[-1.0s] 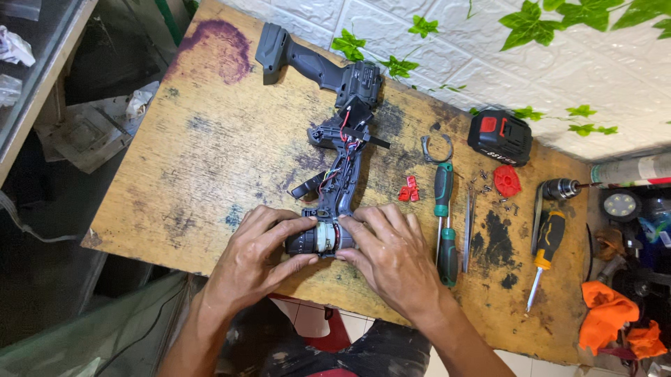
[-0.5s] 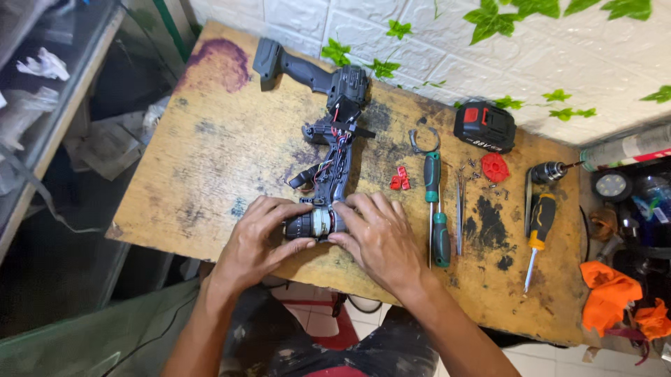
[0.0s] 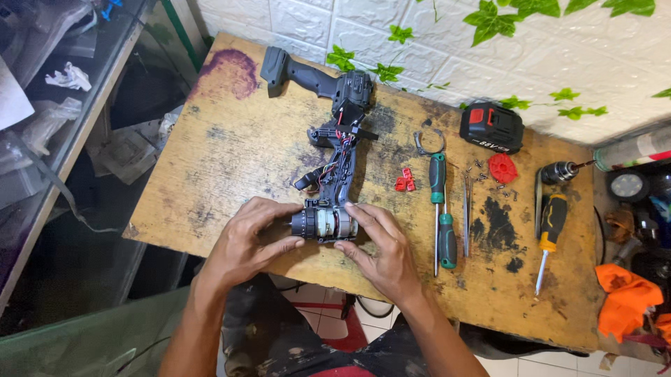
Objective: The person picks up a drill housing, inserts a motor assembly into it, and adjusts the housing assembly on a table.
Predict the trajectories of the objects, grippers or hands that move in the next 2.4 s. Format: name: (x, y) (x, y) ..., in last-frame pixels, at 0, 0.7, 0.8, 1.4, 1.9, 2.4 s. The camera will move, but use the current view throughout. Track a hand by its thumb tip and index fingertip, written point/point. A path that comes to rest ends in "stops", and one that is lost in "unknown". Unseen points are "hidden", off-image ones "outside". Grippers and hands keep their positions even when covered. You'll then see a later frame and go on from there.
left hand: (301, 243)/(300, 206) (322, 228)/(308, 198) (326, 226)/(310, 202) (333, 243)/(313, 205) (327, 244)/(324, 212) (326, 250)/(318, 203)
right hand: (339, 242)/(347, 204) (338, 239)/(345, 202) (339, 238)/(345, 201) (340, 245)/(351, 201) (340, 238)/(342, 207) (368, 224)/(357, 199)

